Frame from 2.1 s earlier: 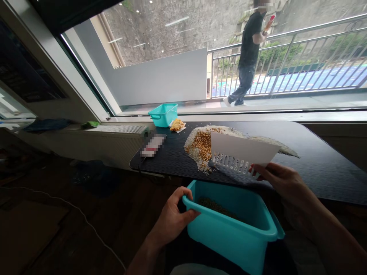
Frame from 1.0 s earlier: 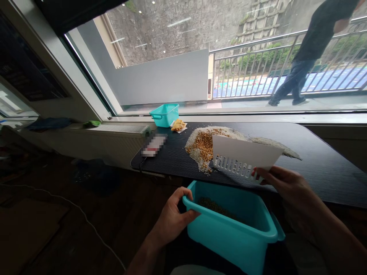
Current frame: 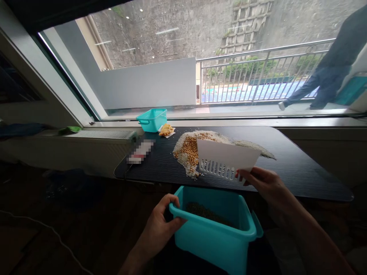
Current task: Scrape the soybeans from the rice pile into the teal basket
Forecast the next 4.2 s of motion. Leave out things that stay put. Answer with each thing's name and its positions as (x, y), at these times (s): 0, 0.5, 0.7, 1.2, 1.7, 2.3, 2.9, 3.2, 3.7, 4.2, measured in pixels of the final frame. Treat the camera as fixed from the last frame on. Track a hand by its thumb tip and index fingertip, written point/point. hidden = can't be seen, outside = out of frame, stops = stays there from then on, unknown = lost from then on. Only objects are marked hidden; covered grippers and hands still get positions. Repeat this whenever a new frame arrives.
white slotted plastic scraper: (226, 160) (228, 160) (228, 159) (224, 161) (223, 160) (220, 161) (220, 165) (222, 164) (218, 167) hidden
right hand: (239, 171)/(236, 176) (241, 172)/(239, 177) (239, 171)/(238, 177) (237, 172)/(236, 178) (236, 172)/(235, 177) (232, 171)/(232, 177) (233, 173)/(233, 178) stops

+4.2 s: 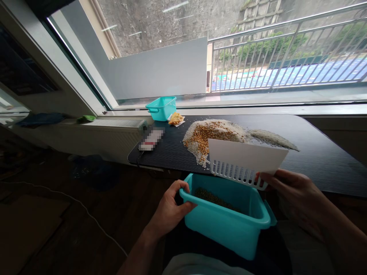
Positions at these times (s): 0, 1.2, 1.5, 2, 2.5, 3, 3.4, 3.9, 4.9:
white slotted plastic scraper: hidden (230, 149) (233, 152) (221, 149) (217, 159) (230, 149) (255, 145) (255, 144) (254, 149)
large teal basket with dark grains: (225, 215) (220, 212) (211, 208) (211, 209) (211, 209) (211, 208) (225, 215) (228, 218) (229, 219)
left hand: (196, 200)/(187, 195) (192, 199)/(183, 194) (186, 196)/(178, 193) (185, 196)/(178, 193) (185, 196)/(178, 192) (186, 196)/(179, 194) (198, 199)/(188, 197) (199, 201)/(190, 197) (200, 201)/(191, 197)

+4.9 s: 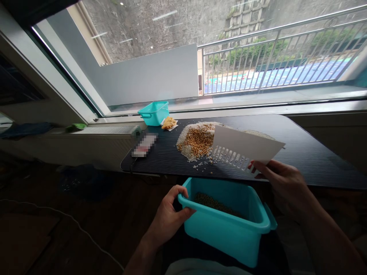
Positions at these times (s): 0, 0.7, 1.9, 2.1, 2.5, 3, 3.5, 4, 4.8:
white slotted plastic scraper: (244, 149) (235, 144) (239, 154) (230, 151) (228, 153) (227, 156) (235, 160) (214, 160) (253, 142)
large teal basket with dark grains: (224, 220) (223, 219) (221, 218) (221, 218) (215, 215) (215, 215) (214, 214) (214, 215) (226, 218)
left hand: (196, 204)/(186, 201) (194, 205)/(185, 201) (193, 204)/(184, 200) (192, 204)/(184, 200) (188, 202)/(179, 199) (188, 202)/(179, 199) (189, 202)/(179, 199) (188, 203)/(179, 199) (197, 203)/(187, 200)
right hand: (252, 160)/(250, 165) (244, 152)/(241, 157) (252, 163)/(249, 169) (244, 161)/(240, 166) (238, 162)/(238, 167) (239, 165)/(237, 167) (245, 170)/(247, 175) (221, 172)/(222, 176) (258, 154)/(256, 158)

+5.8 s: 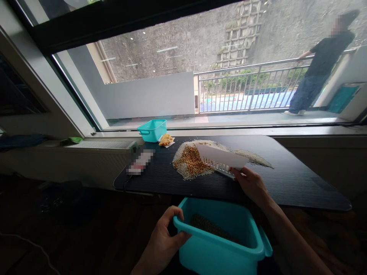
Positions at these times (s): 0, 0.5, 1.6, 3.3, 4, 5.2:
white slotted plastic scraper: (221, 159) (220, 159) (231, 160) (237, 177) (239, 171) (229, 171)
large teal basket with dark grains: (219, 239) (219, 240) (219, 240) (222, 246) stops
right hand: (230, 168)/(228, 169) (230, 169)/(229, 171) (241, 172)/(239, 174) (249, 186)/(248, 189) (247, 179)/(247, 185) (239, 181)/(239, 183)

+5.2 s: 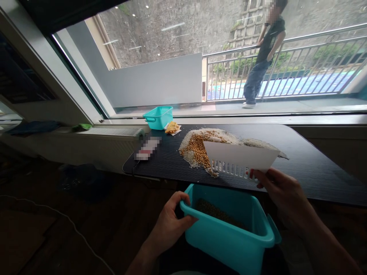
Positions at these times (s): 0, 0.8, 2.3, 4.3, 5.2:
white slotted plastic scraper: (239, 160) (255, 159) (247, 161) stops
large teal basket with dark grains: (228, 228) (228, 227) (229, 224) (222, 218) (226, 224)
right hand: (250, 171)/(249, 173) (264, 169)/(265, 176) (257, 171)/(258, 174) (261, 169)/(252, 172) (263, 171)/(257, 175)

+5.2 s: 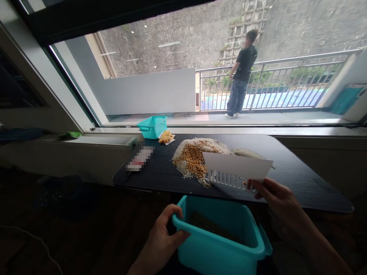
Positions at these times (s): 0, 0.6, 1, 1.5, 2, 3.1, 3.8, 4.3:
white slotted plastic scraper: (235, 171) (241, 174) (236, 173) (237, 172) (238, 174) (223, 177) (238, 174) (238, 171)
right hand: (252, 181)/(247, 184) (255, 182)/(251, 185) (250, 181)/(248, 186) (250, 182)/(247, 187) (252, 183)/(250, 188) (238, 187)/(233, 190) (252, 185)/(248, 188) (251, 181)/(248, 188)

